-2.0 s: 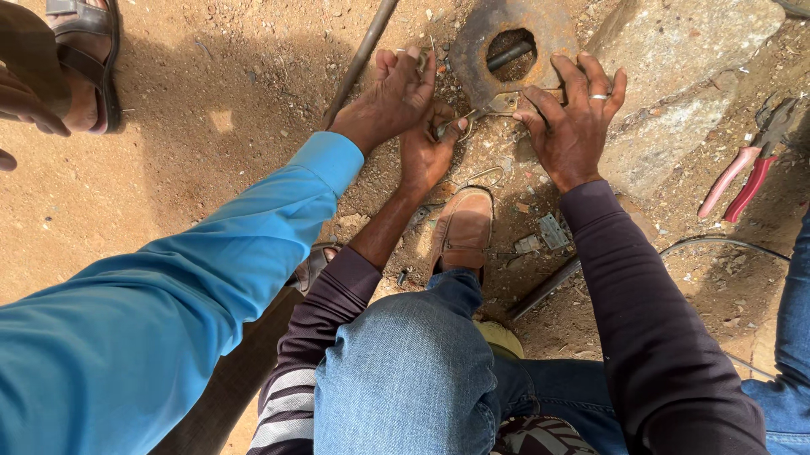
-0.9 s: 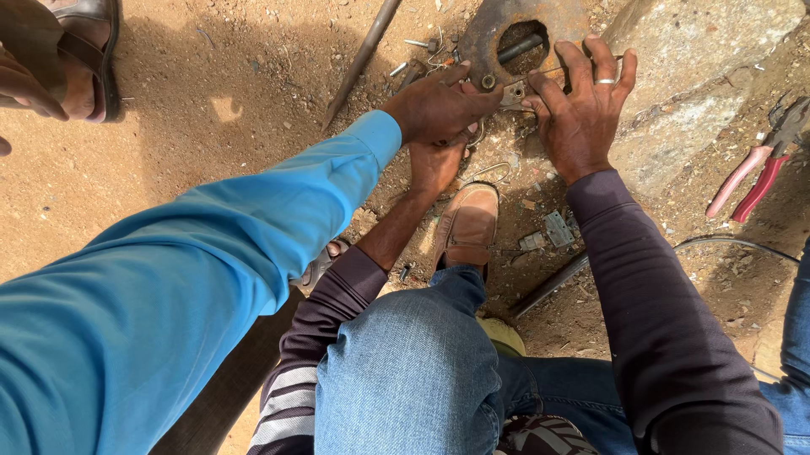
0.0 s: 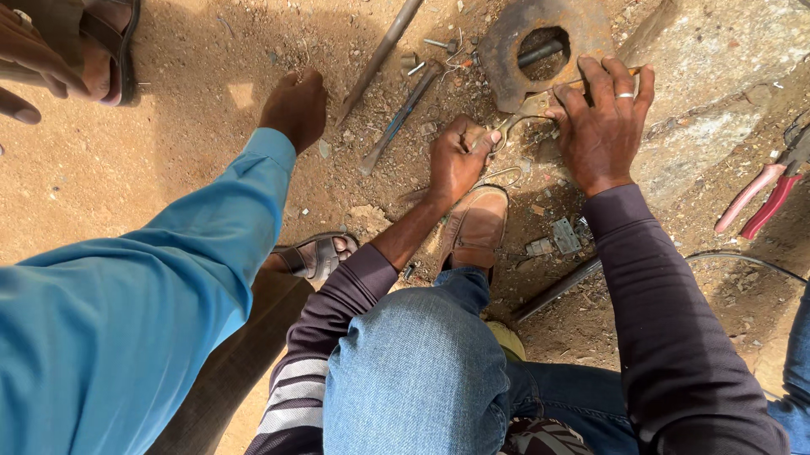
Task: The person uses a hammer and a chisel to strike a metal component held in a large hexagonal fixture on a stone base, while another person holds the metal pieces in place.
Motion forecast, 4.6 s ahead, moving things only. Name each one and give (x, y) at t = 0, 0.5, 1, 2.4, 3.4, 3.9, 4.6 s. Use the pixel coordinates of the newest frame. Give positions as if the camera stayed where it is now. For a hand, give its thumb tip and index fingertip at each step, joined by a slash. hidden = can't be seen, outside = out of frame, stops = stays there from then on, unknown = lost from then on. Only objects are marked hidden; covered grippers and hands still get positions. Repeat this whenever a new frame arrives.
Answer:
short steel chisel: hidden outside outside (425, 43) (513, 86) (518, 90) (525, 97)
left hand: (494, 136)/(476, 146) (489, 113)/(471, 107) outside (421, 42)/(416, 28) (518, 91)/(515, 73) (530, 96)/(523, 74) (535, 103)/(533, 82)

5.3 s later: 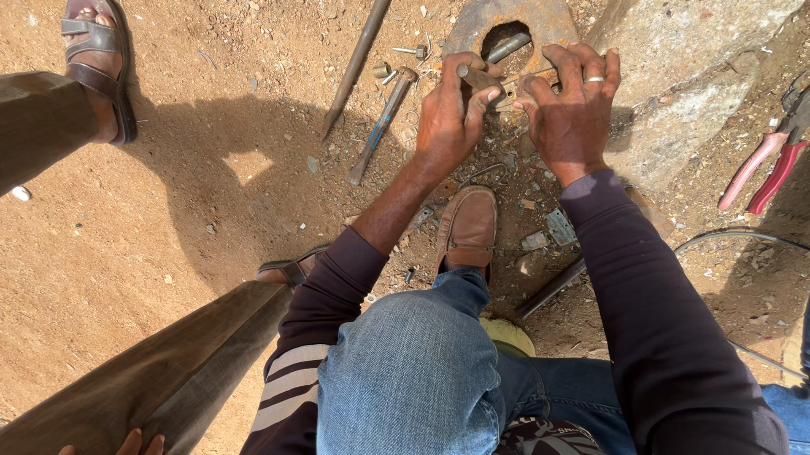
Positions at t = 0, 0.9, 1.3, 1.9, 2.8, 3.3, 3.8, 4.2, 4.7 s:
hammer with metal handle: (567, 276) (567, 276) (567, 276) (567, 276) (567, 276) (596, 259) (610, 250) (614, 271) (547, 188)
short steel chisel: (481, 80) (488, 81) (498, 72) (498, 61) (509, 76) (514, 69) (510, 69) (514, 68) hidden
rusty scissor half with loop handle: (510, 97) (512, 104) (512, 104) (507, 104) (520, 99) (540, 130) stops
left hand: (494, 86)/(480, 66) (501, 88)/(487, 65) (511, 87)/(501, 50) (509, 82)/(490, 25) (510, 93)/(520, 50) (513, 88)/(518, 43) (515, 88)/(517, 47) (504, 84)/(513, 39) (509, 88)/(517, 58)
right hand: (527, 100)/(529, 87) (522, 104)/(530, 90) (523, 102)/(531, 91) (525, 107)/(533, 89) (527, 102)/(536, 86) (573, 259)/(604, 267) (581, 256)/(586, 253) (588, 267)/(590, 261) (571, 204)/(586, 149)

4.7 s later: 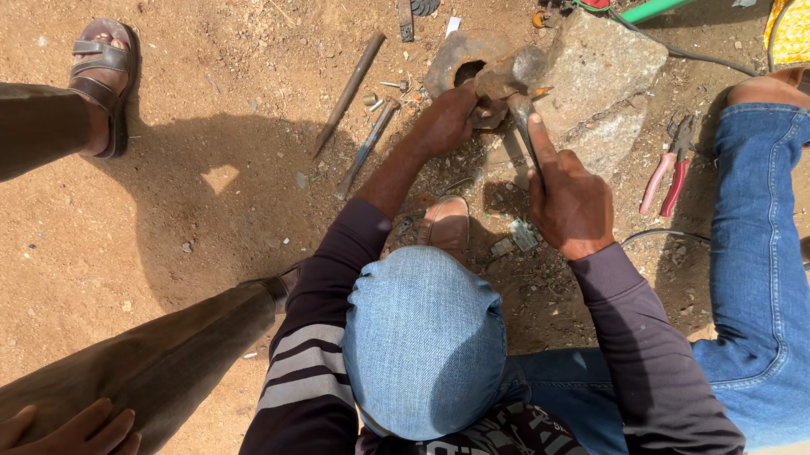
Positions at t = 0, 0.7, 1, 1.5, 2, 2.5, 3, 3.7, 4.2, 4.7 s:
hammer with metal handle: (525, 120) (514, 116) (515, 112) (646, 152) (559, 178) (562, 239) (537, 242) (509, 211) stops
short steel chisel: hidden hidden hidden (484, 101) (452, 90) (454, 127) (455, 162) (424, 146) (400, 134) (447, 83)
rusty scissor half with loop handle: (537, 92) (537, 92) (537, 92) (537, 92) (537, 92) (537, 92) (537, 92) (464, 77) (460, 86) (463, 99)
left hand: (478, 111)/(483, 89) (497, 114)/(498, 106) (499, 117)/(500, 91) (496, 112)/(477, 116) (473, 98)/(452, 104) (440, 193)/(451, 167) (458, 166)/(461, 158) (428, 146)/(421, 131) (414, 129)/(403, 120) (455, 89)/(457, 80)
right hand: (535, 171)/(543, 121) (531, 166)/(533, 116) (533, 168)/(535, 120) (619, 142)/(680, 100) (555, 214)/(587, 174) (552, 243)/(549, 254) (531, 226)/(546, 229) (488, 110)/(491, 88) (481, 114)/(486, 97) (480, 126)/(483, 116)

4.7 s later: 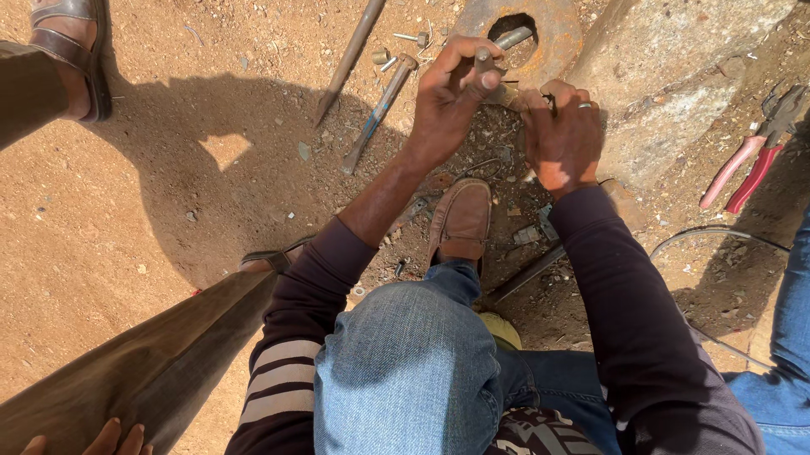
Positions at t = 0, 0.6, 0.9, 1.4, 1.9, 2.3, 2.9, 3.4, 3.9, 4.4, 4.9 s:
hammer with metal handle: (549, 258) (549, 258) (549, 258) (549, 258) (549, 258) (579, 252) (574, 251) (577, 251) (574, 250) (575, 251) (599, 265)
short steel chisel: (483, 66) (495, 72) (494, 69) (481, 59) (450, 152) (500, 206) (481, 183) (478, 133) (499, 70) (511, 60) (561, 58)
rusty scissor half with loop handle: (505, 96) (511, 91) (506, 96) (498, 97) (596, 154) stops
left hand: (495, 78)/(499, 59) (497, 85)/(511, 60) (503, 83)/(506, 73) (495, 76)/(491, 41) (459, 161)/(453, 144) (489, 182)/(490, 170) (493, 194)/(492, 186) (488, 135)/(479, 119) (509, 80)/(504, 52) (515, 75)/(513, 32) (546, 75)/(572, 34)
right hand: (522, 110)/(529, 97) (528, 110)/(517, 95) (537, 111)/(522, 83) (524, 112)/(515, 74) (538, 183)/(554, 174) (548, 251)/(557, 253) (539, 253)/(555, 260) (541, 249)/(555, 257) (538, 251)/(555, 262) (538, 253)/(554, 261) (564, 246)/(562, 244)

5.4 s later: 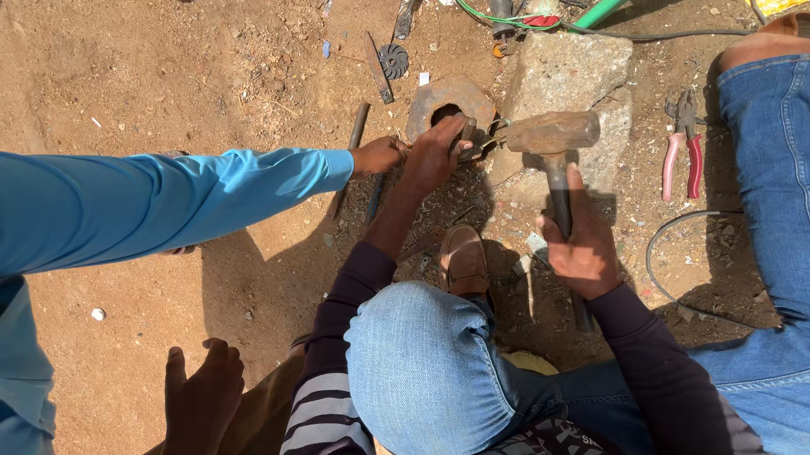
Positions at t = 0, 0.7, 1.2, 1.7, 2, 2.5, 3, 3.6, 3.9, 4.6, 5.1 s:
hammer with metal handle: (558, 190) (491, 141) (490, 148) (463, 159) (545, 161) (522, 175) (522, 191) (506, 178) (579, 194) (530, 199) (518, 199)
short steel chisel: (467, 131) (470, 134) (471, 136) (457, 124) (447, 116) (449, 122) (453, 119) (470, 131) (471, 134) (448, 117) (454, 121)
left hand: (467, 143)/(465, 116) (481, 146)/(475, 113) (489, 140)/(489, 139) (483, 147)/(485, 132) (475, 126)/(456, 133) (477, 131)/(455, 136) (475, 126)/(455, 131) (485, 136)/(468, 142) (482, 140)/(471, 143) (472, 125)/(447, 129) (477, 130)/(453, 133)
right hand: (539, 218)/(568, 174) (517, 189)/(517, 134) (523, 190)/(550, 137) (514, 194)/(517, 149) (576, 202)/(607, 146) (559, 217)/(578, 169) (555, 229)/(570, 182) (545, 221)/(563, 171) (610, 191)/(637, 148) (556, 226)/(579, 181) (549, 232)/(560, 192)

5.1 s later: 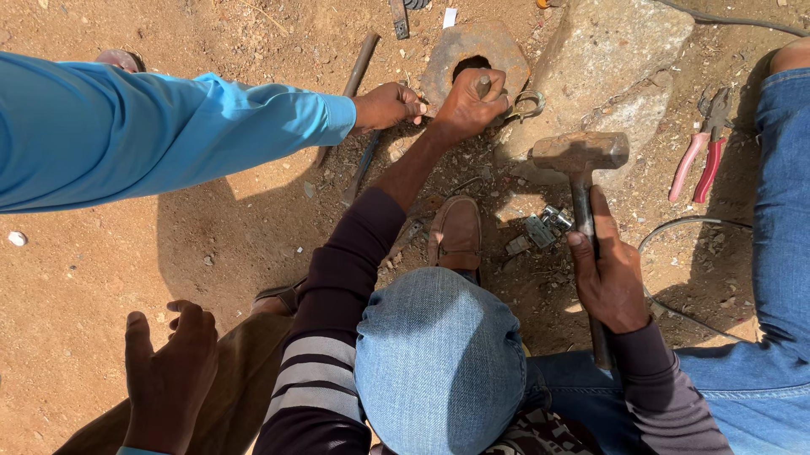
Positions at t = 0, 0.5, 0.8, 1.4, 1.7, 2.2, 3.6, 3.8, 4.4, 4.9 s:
hammer with metal handle: (583, 212) (792, 213) (551, 133) (646, 169) (736, 205) (618, 169) (620, 228) (614, 228) (783, 257) (743, 145)
short steel chisel: (482, 87) (495, 103) (492, 97) (489, 88) (500, 109) (496, 112) (471, 72) (472, 72) (494, 99) (496, 92)
left hand: (505, 102)/(479, 102) (505, 111)/(487, 113) (513, 116)/(500, 116) (506, 105)/(481, 103) (509, 119)/(492, 121) (504, 120)/(491, 124) (499, 88)/(476, 90) (501, 85)/(475, 87) (508, 105)/(486, 105) (508, 101)/(488, 102)
right hand: (576, 235)/(595, 192) (720, 242)/(783, 185) (550, 175)/(554, 151) (629, 203)/(673, 147) (687, 242)/(760, 193) (608, 212)/(646, 158) (599, 251)/(616, 219) (596, 251)/(611, 219) (766, 232)/(797, 185) (668, 188)/(748, 121)

